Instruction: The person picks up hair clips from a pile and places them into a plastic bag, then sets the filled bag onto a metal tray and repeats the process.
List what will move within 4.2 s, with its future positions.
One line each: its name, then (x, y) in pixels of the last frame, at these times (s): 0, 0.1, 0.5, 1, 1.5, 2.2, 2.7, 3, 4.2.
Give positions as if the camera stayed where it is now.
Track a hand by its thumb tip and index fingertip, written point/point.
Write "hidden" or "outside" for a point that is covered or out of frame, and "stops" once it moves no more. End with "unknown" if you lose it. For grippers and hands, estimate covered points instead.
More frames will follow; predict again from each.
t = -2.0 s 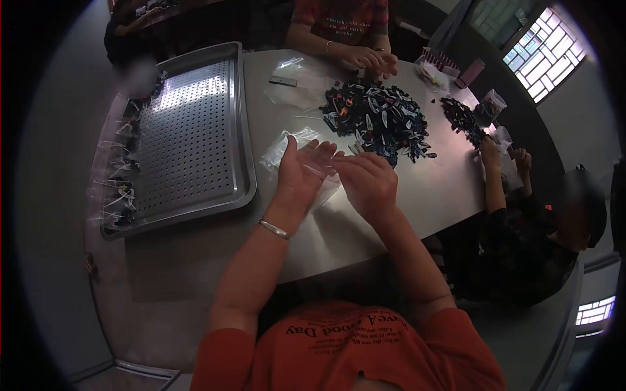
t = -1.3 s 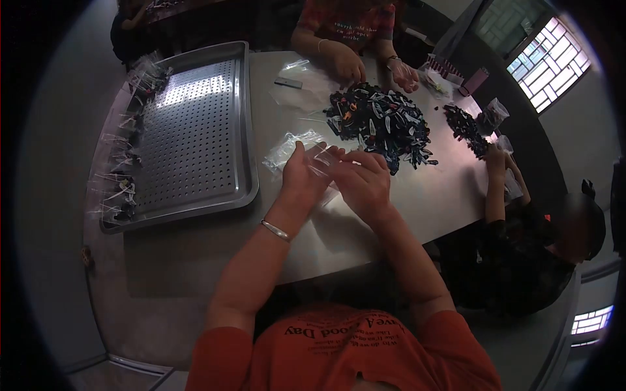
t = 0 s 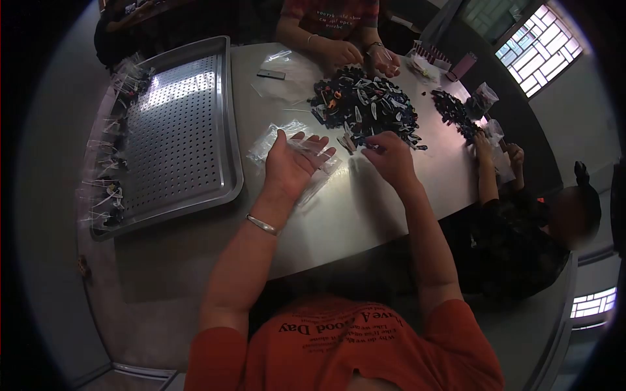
beige snap hair clip: (350, 143) (350, 143) (357, 143) (314, 151) hidden hidden hidden hidden hidden
beige snap hair clip: (344, 146) (344, 146) (344, 146) (345, 148) (345, 150) (311, 158) hidden hidden hidden
left hand: (279, 131)/(303, 135) (278, 130)/(303, 135) (277, 131)/(303, 134) (285, 133)/(314, 135) (278, 133)/(305, 131) (286, 132)/(316, 128) (269, 134)/(297, 128) stops
right hand: (366, 151)/(368, 139) (356, 155)/(360, 145) (369, 148)/(371, 146) (326, 157)/(329, 156) (358, 153)/(359, 144) (327, 165)/(328, 162) (358, 139)/(357, 132) (343, 127)/(346, 108) (334, 133)/(338, 127)

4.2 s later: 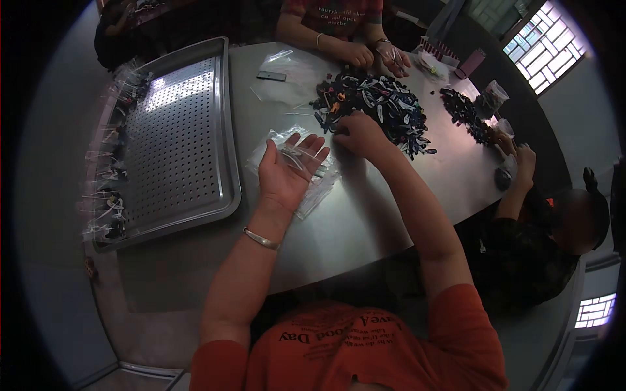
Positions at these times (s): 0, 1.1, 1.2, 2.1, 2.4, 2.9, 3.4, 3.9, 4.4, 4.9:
clear plastic bag: (301, 158) (299, 152) (299, 151) (316, 139) (320, 145) (339, 148) (339, 155) (243, 165) (111, 219) (114, 206)
brown hair clip: (335, 129) (309, 146) (305, 147) hidden hidden hidden hidden hidden hidden hidden
left hand: (269, 140)/(298, 136) (269, 142)/(300, 135) (272, 143)/(300, 136) (288, 137)/(308, 138) (289, 134)/(298, 127) (333, 162)/(328, 156) (332, 156)/(327, 151) (238, 163)/(236, 163) (108, 212)/(105, 217) (126, 203)/(103, 196)
right hand: (338, 139)/(342, 131) (316, 160)/(313, 145) (316, 154)/(314, 139) (332, 117)/(327, 106) (332, 124)/(326, 106) (357, 109)/(352, 96) (347, 146)/(348, 146) (350, 139)/(348, 146) (340, 149)/(342, 152) (328, 160)/(330, 153)

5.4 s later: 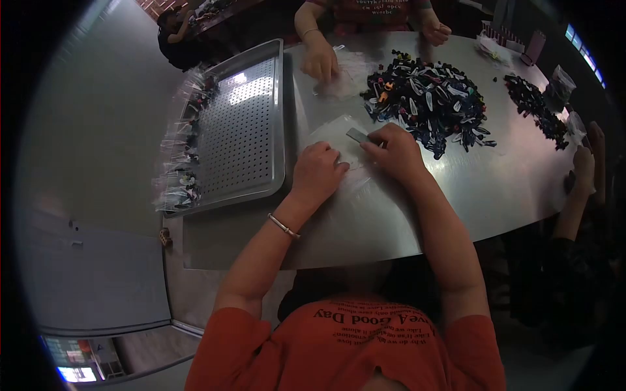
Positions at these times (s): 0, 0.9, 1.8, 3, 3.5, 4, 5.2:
clear plastic bag: (337, 156) (324, 131) (363, 136) (342, 146) stops
left hand: (344, 163)/(338, 156) (318, 139)/(315, 141) (362, 146)/(359, 144) (326, 135)/(345, 124) (329, 138)/(346, 130) (335, 136)/(349, 134) (321, 127)/(338, 133)
right hand: (366, 148)/(373, 140) (368, 139)/(377, 135) (372, 137)/(374, 114) (354, 151)/(354, 139) (348, 154)/(351, 147) (351, 156)/(353, 150) (436, 148)/(444, 140)

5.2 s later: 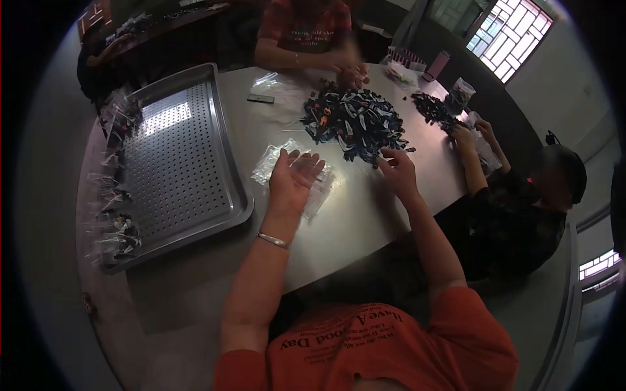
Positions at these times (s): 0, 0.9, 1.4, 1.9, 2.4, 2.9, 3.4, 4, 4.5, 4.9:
dark snap hair clip: (379, 159) (373, 157) (345, 168) (301, 169) (294, 165) hidden hidden hidden hidden hidden
dark snap hair clip: hidden hidden hidden hidden (367, 160) (326, 172) (306, 166) hidden hidden hidden
gray snap hair clip: hidden hidden hidden hidden hidden hidden (365, 160) (367, 161) (357, 166) (309, 173)
left hand: (282, 149)/(298, 153) (282, 147)/(301, 152) (276, 151)/(301, 152) (269, 157)/(298, 150) (270, 151)/(298, 149) (274, 153)/(303, 151) (279, 152)/(311, 148) (276, 151)/(305, 148) (278, 152)/(306, 148) (281, 152)/(313, 146)
right hand: (378, 159)/(382, 152) (377, 160)/(378, 152) (356, 177)/(355, 168) (365, 159)/(365, 155) (378, 163)/(381, 159) (341, 176)/(343, 176) (313, 179)/(314, 174) (373, 164)/(374, 157) (370, 173)/(369, 170) (322, 183)/(323, 179)

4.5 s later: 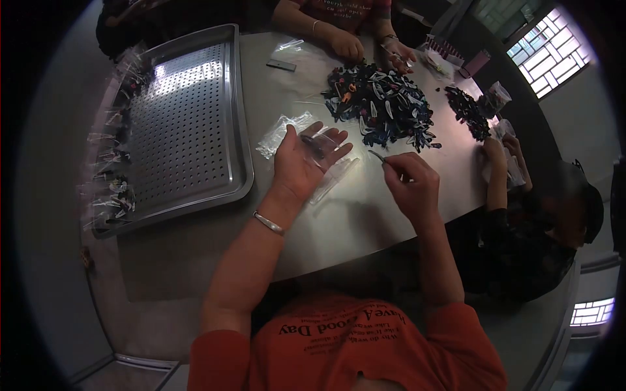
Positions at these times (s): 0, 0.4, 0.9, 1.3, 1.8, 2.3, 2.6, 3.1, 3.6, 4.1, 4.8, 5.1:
clear plastic bag: (318, 150) (320, 152) (307, 148) (312, 150) (312, 149) (312, 148) (312, 148) (309, 147) (307, 146) stops
gray snap hair clip: (377, 155) (319, 155) hidden hidden hidden hidden hidden hidden hidden hidden hidden hidden
dark red hair clip: hidden hidden hidden hidden hidden hidden hidden (366, 116) (369, 118) (338, 144) (320, 139) (311, 142)
left hand: (289, 125)/(322, 125) (292, 126)/(330, 124) (278, 125)/(312, 120) (284, 123)/(318, 122) (284, 122)/(318, 122) (284, 122)/(317, 122) (283, 122)/(317, 122) (282, 123)/(313, 122) (276, 129)/(305, 123) stops
right hand: (389, 166)/(389, 162) (334, 169)/(335, 165) (387, 161)/(388, 155) (364, 144)/(364, 140) (388, 124)/(387, 118) (371, 124)/(373, 118) (368, 126)/(370, 118) (369, 127)/(370, 119) (376, 120)/(369, 116) (336, 153)/(330, 138) (327, 151)/(320, 134) (332, 147)/(321, 134)

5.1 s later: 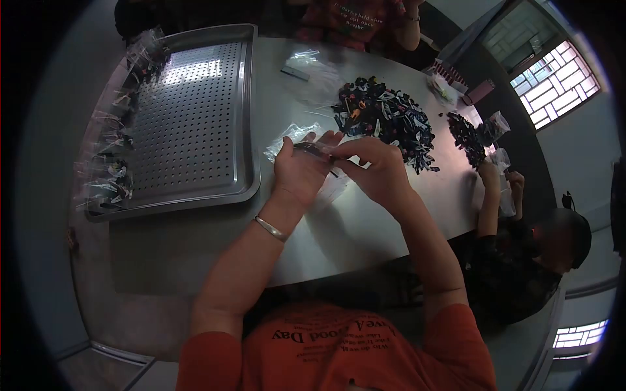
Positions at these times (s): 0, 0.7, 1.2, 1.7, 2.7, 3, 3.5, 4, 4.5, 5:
clear plastic bag: (314, 152) (328, 142) (345, 128) (348, 134) (113, 150) (131, 119) hidden hidden hidden hidden
clear plastic bag: hidden hidden hidden hidden hidden hidden (314, 167) (316, 146) (356, 150) (365, 167)
flat gray metal bar: hidden hidden hidden hidden (328, 162) (328, 162) (334, 162) (351, 153) (352, 164) hidden
left hand: (286, 136)/(316, 131) (296, 131)/(319, 127) (322, 134)/(346, 143) (353, 163)/(337, 123) (106, 146)/(95, 149) (137, 130)/(116, 117) (317, 170)/(307, 163) (307, 145)/(300, 149) (349, 151)/(343, 152) (361, 156)/(359, 156)
right hand: (342, 161)/(334, 147) (359, 139)/(359, 124) (361, 116)/(355, 97) (367, 133)/(358, 115) (373, 163)/(371, 156) (363, 168)/(364, 161) (343, 176)/(347, 166) (359, 163)/(362, 158) (375, 153)/(363, 160) (374, 158)/(365, 162)

